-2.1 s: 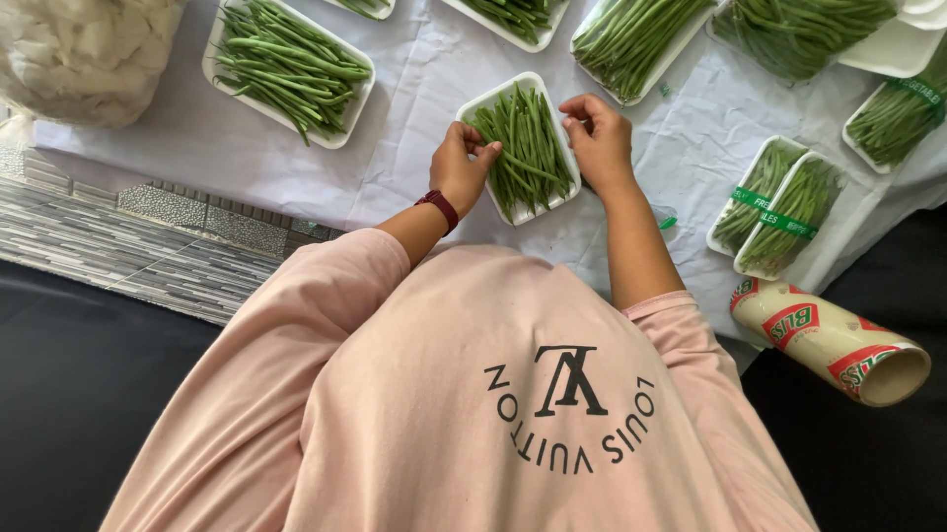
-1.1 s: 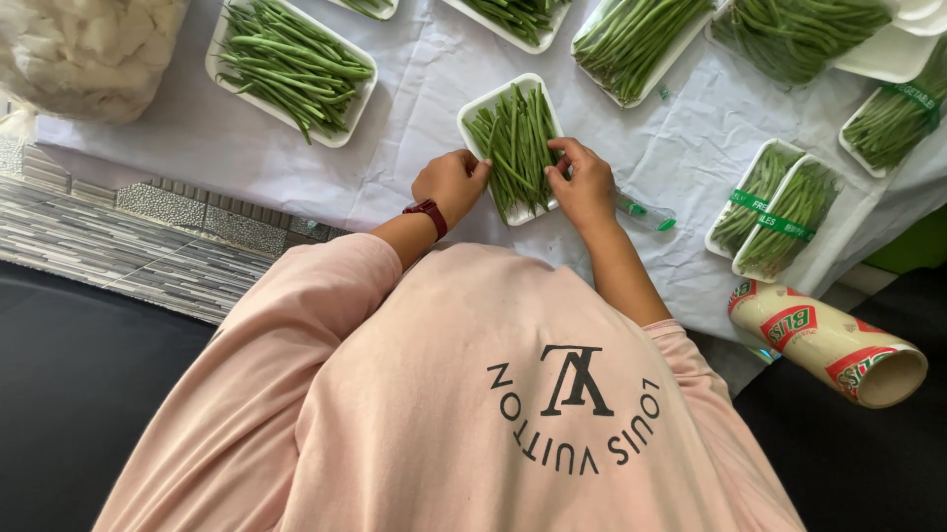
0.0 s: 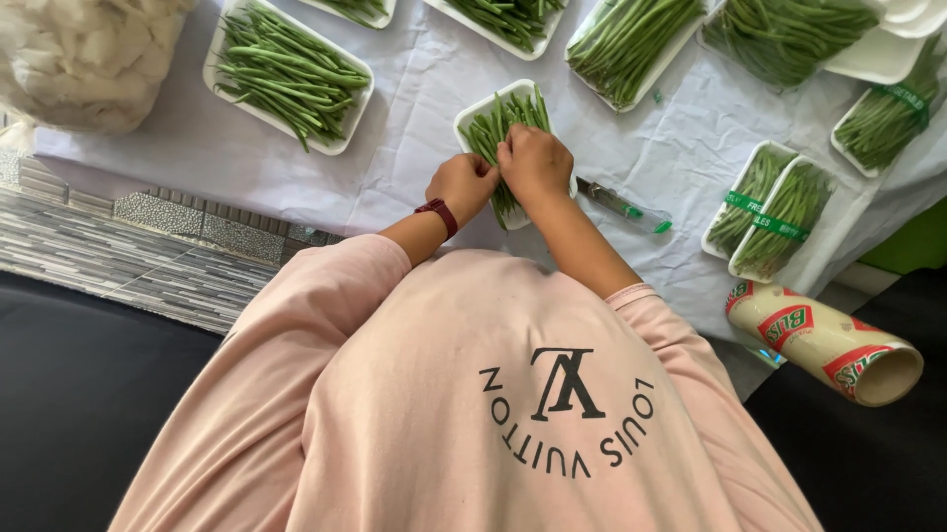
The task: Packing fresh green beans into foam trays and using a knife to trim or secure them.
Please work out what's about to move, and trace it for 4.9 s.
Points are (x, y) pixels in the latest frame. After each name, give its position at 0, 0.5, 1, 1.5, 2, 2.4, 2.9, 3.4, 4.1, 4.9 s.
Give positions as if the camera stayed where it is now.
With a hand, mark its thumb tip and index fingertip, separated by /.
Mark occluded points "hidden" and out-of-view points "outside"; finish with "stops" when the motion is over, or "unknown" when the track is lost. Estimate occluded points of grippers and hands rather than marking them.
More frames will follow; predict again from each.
foam tray of green beans: (511, 148) (516, 153) (506, 148) (458, 96) (448, 87) (458, 87) stops
foam tray of thin green beans: (783, 220) (783, 220) (783, 220) (783, 220) (783, 220) (777, 216) (650, 192) (515, 209) (606, 183) (594, 190)
clear and green utility knife: (623, 207) (623, 207) (623, 207) (623, 207) (623, 207) (623, 207) (615, 204) (609, 201) (640, 257) (641, 243)
cling film with green label tape: (780, 228) (780, 228) (780, 228) (780, 228) (780, 228) (775, 220) (653, 206) (523, 209) (607, 191) (601, 197)
left hand: (497, 171)/(489, 185) (475, 142)/(466, 159) (441, 138)/(445, 122) (407, 138)/(371, 109) (395, 134)/(362, 102) (475, 188)/(473, 168) (613, 203)/(609, 190) (492, 223)/(489, 212) (597, 254)/(642, 202) (610, 235)/(636, 188)
right hand: (503, 145)/(515, 153) (577, 152)/(582, 144) (571, 214)/(573, 183) (536, 141)/(531, 94) (652, 226)/(671, 186) (757, 210)/(860, 211) (630, 258)/(708, 173) (614, 227)/(616, 195) (640, 266)/(646, 240) (640, 252)/(644, 229)

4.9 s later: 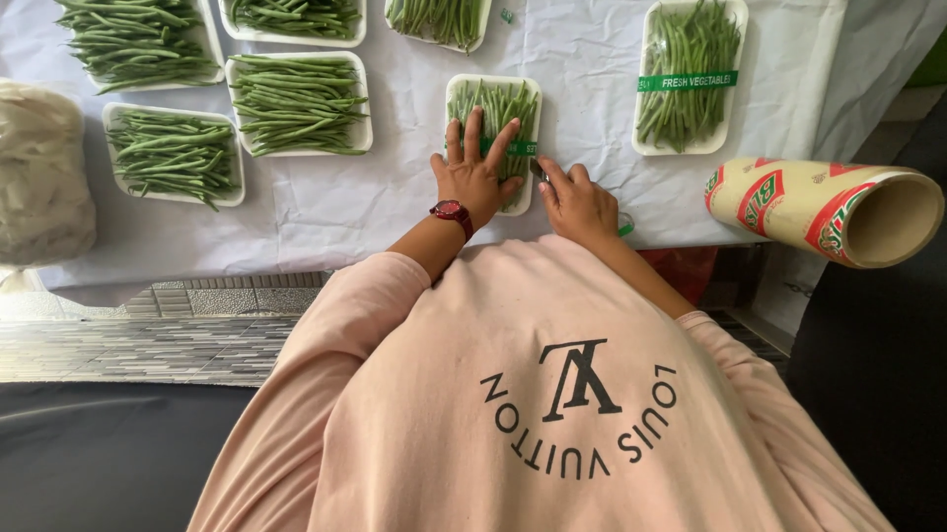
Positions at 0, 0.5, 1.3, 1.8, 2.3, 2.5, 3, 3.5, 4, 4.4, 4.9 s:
foam tray of thin green beans: (493, 142) (493, 143) (488, 141) (487, 141) (486, 148) (487, 147) (486, 146) (488, 144) (488, 147) (495, 166) (499, 174)
clear and green utility knife: (545, 177) (545, 180) (589, 177) (587, 110) (594, 150) stops
cling film with green label tape: (499, 146) (496, 147) (490, 143) (488, 143) (482, 151) (481, 150) (480, 148) (489, 144) (488, 147) (479, 161) (493, 166)
left hand: (516, 181)/(514, 123) (516, 182)/(513, 122) (514, 185)/(511, 122) (509, 189)/(509, 123) (525, 134)/(525, 143) (531, 140)/(526, 143) (526, 135)/(525, 127) (482, 142)/(485, 147) (473, 138)/(475, 140) (427, 144)/(433, 145) (489, 161)/(472, 145)
right hand: (544, 187)/(540, 162) (542, 185)/(539, 162) (545, 163)/(541, 139) (578, 122)/(601, 84) (540, 164)/(546, 159) (528, 177)/(529, 179) (527, 175)/(529, 176) (525, 175)/(537, 165) (491, 178)/(505, 170) (519, 191)/(528, 198) (517, 212)/(534, 197)

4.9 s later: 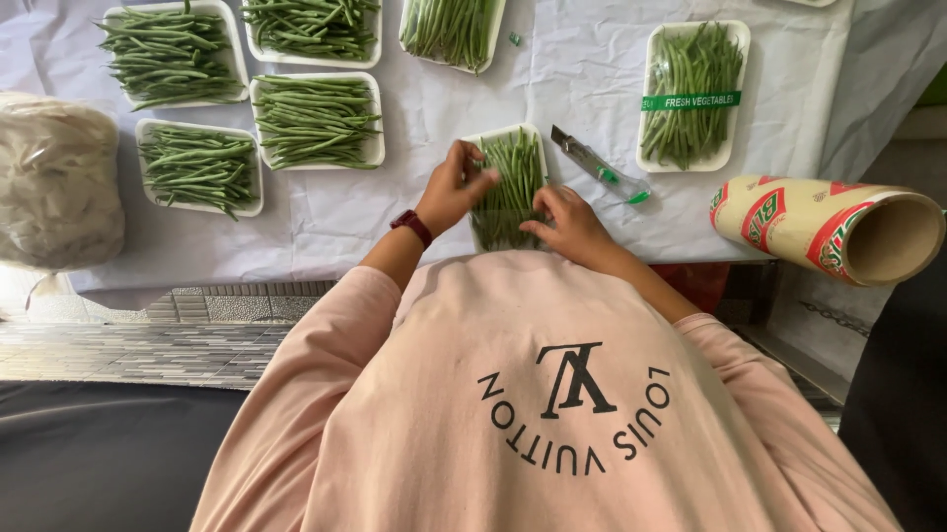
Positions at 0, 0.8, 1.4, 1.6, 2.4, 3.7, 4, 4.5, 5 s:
foam tray of thin green beans: (506, 188) (507, 178) (508, 179) (507, 182) (515, 184) (526, 187) (525, 188) (524, 184) (523, 178)
cling film with green label tape: (500, 180) (502, 194) (507, 196) (505, 199) (503, 207) (515, 200) (515, 201) (520, 194) (520, 183)
left hand: (495, 175)/(480, 160) (450, 178)/(443, 170) (491, 185)/(476, 179) (481, 181)/(476, 180) (465, 172)/(461, 164) (460, 195)/(460, 184) (466, 171)/(451, 172) (459, 158)/(493, 128) (450, 144)/(458, 149)
right hand: (522, 225)/(539, 210) (541, 211)/(549, 201) (529, 227)/(534, 215) (522, 235)/(523, 220) (547, 223)/(556, 223) (568, 244)/(579, 216) (558, 234)/(574, 232) (569, 227)/(559, 234) (577, 225)/(576, 237)

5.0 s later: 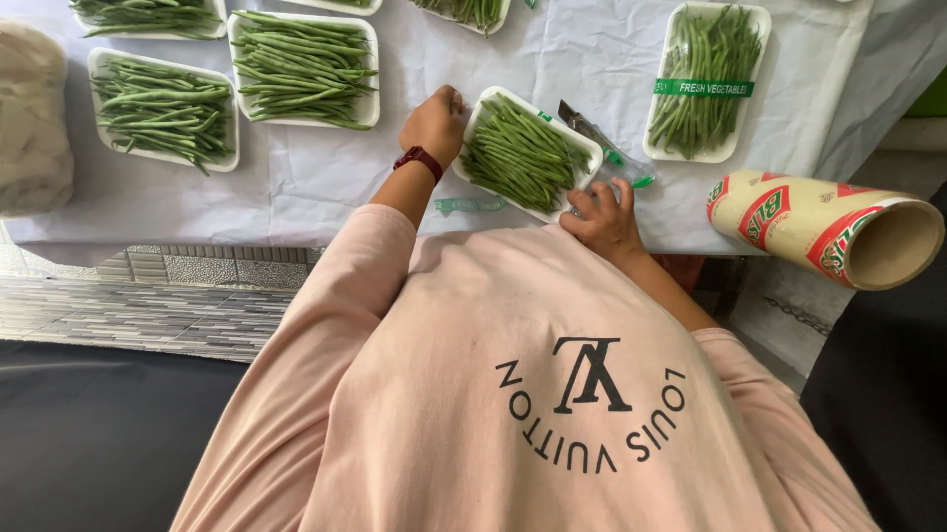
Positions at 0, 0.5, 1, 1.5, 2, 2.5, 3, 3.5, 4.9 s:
foam tray of thin green beans: (527, 154) (524, 148) (523, 147) (510, 129) (505, 125) (513, 117) (509, 122) (506, 154) (510, 155)
cling film with green label tape: (524, 160) (524, 155) (523, 153) (526, 125) (527, 123) (566, 126) (566, 122) (577, 143) (441, 72)
left hand: (452, 111)/(459, 116) (452, 92)/(456, 111) (447, 95)/(447, 113) (418, 92)/(421, 108) (436, 104)/(432, 105) (542, 184)/(550, 68) (508, 188)/(559, 92) (493, 203)/(546, 142) (439, 58)/(449, 64)
right hand: (579, 208)/(576, 221) (543, 227)/(560, 207) (568, 215)/(561, 211) (592, 173)/(576, 177) (570, 161)/(577, 148) (577, 143)/(578, 144) (572, 137)/(574, 130) (589, 117)/(589, 112) (491, 207)/(496, 125)

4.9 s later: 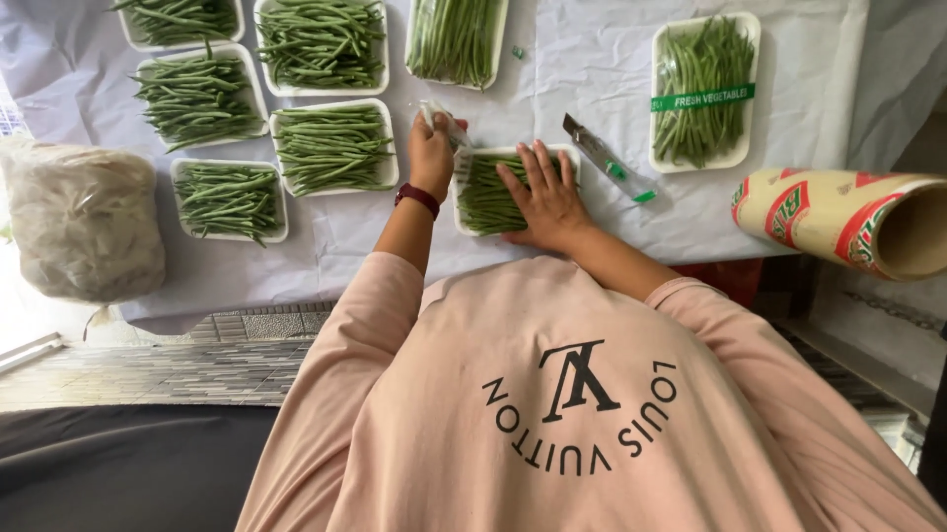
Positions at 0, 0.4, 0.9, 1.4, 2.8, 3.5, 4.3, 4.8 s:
cling film with green label tape: (442, 126) (344, 149) (314, 242) (291, 314) stops
left hand: (440, 114)/(450, 116) (353, 156)/(341, 147) (295, 339)/(232, 339) (504, 254)/(533, 171) (516, 215)/(525, 135) (514, 206)/(528, 160) (519, 228)/(515, 181) (518, 221)/(512, 180)
right hand: (507, 238)/(497, 163) (508, 241)/(511, 165) (579, 167)/(559, 160) (530, 238)/(515, 173) (531, 215)/(534, 166) (547, 214)/(541, 157) (543, 231)/(542, 187) (539, 224)/(544, 186)

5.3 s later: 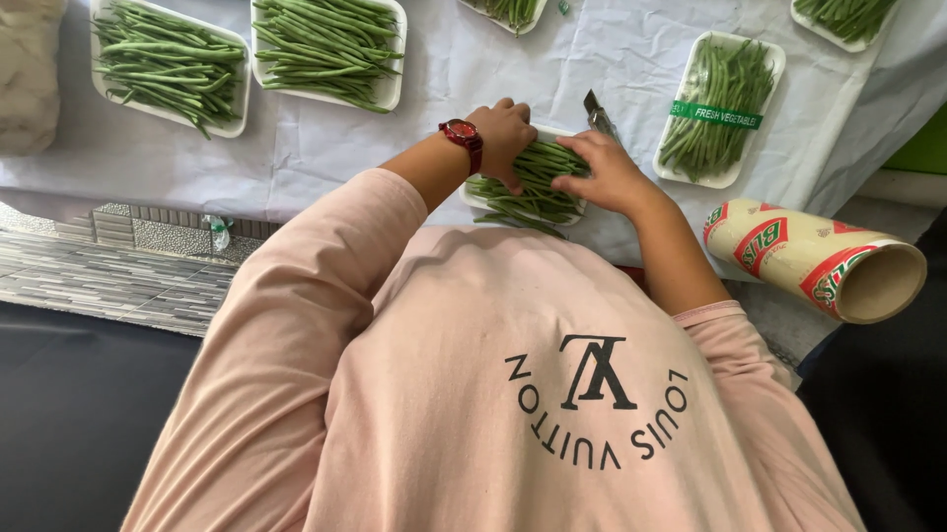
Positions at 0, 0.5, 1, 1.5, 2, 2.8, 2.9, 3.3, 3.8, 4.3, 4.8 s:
left hand: (520, 194)/(525, 141) (517, 141)/(525, 148) (517, 140)/(528, 140) (521, 140)/(528, 141) (503, 105)/(520, 98) (491, 147)/(501, 142) (483, 143)/(495, 138) (481, 118)/(512, 120) (510, 137)/(519, 132) (485, 213)/(480, 218) (483, 214)/(480, 222)
right hand: (555, 185)/(556, 141) (569, 159)/(561, 151) (582, 152)/(565, 144) (595, 162)/(562, 140) (609, 169)/(603, 157) (592, 148)/(588, 143) (591, 148)/(588, 140) (579, 140)/(571, 133) (611, 182)/(608, 179) (558, 235)/(566, 239) (569, 244)/(574, 243)

